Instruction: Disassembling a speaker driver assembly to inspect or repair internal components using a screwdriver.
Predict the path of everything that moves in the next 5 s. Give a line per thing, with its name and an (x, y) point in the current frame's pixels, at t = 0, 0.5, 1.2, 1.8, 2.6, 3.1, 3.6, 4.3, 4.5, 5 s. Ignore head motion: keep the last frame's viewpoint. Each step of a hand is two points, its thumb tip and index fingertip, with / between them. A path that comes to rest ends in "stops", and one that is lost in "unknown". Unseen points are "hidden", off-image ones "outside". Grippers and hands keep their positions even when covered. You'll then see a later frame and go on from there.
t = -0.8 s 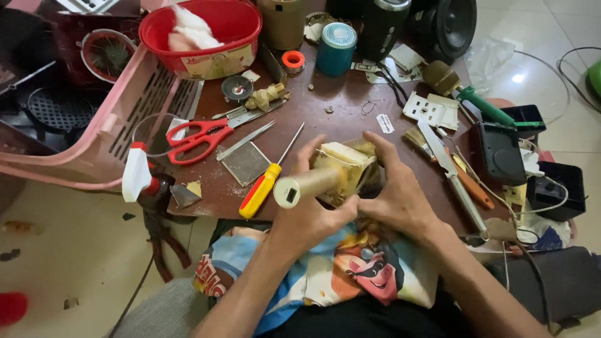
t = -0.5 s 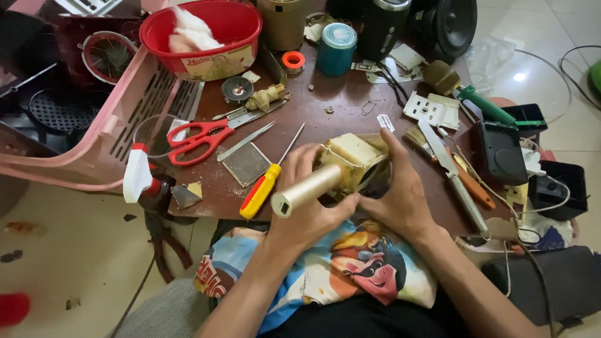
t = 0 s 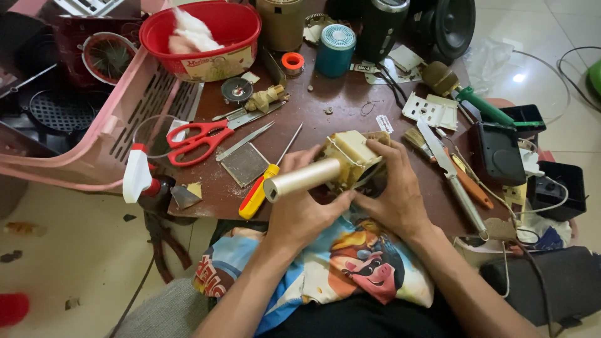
gold karaoke microphone with speaker housing: (336, 166) (336, 161) (335, 158) (331, 159) (335, 156) (341, 152) stops
yellow and red screwdriver: (258, 192) (258, 192) (258, 192) (258, 192) (251, 197) (248, 189) stops
left hand: (355, 198)/(321, 146) (356, 192)/(321, 143) (353, 184)/(320, 144) (312, 159)/(310, 155) (320, 163)/(302, 157) (310, 153)/(286, 149) (306, 151)/(285, 151) (331, 165)/(308, 160) stops
right hand: (342, 195)/(369, 140) (346, 189)/(370, 140) (340, 187)/(371, 141) (340, 185)/(373, 142) (345, 177)/(377, 139) (345, 174)/(383, 137) (348, 172)/(383, 138) (345, 180)/(377, 139) stops

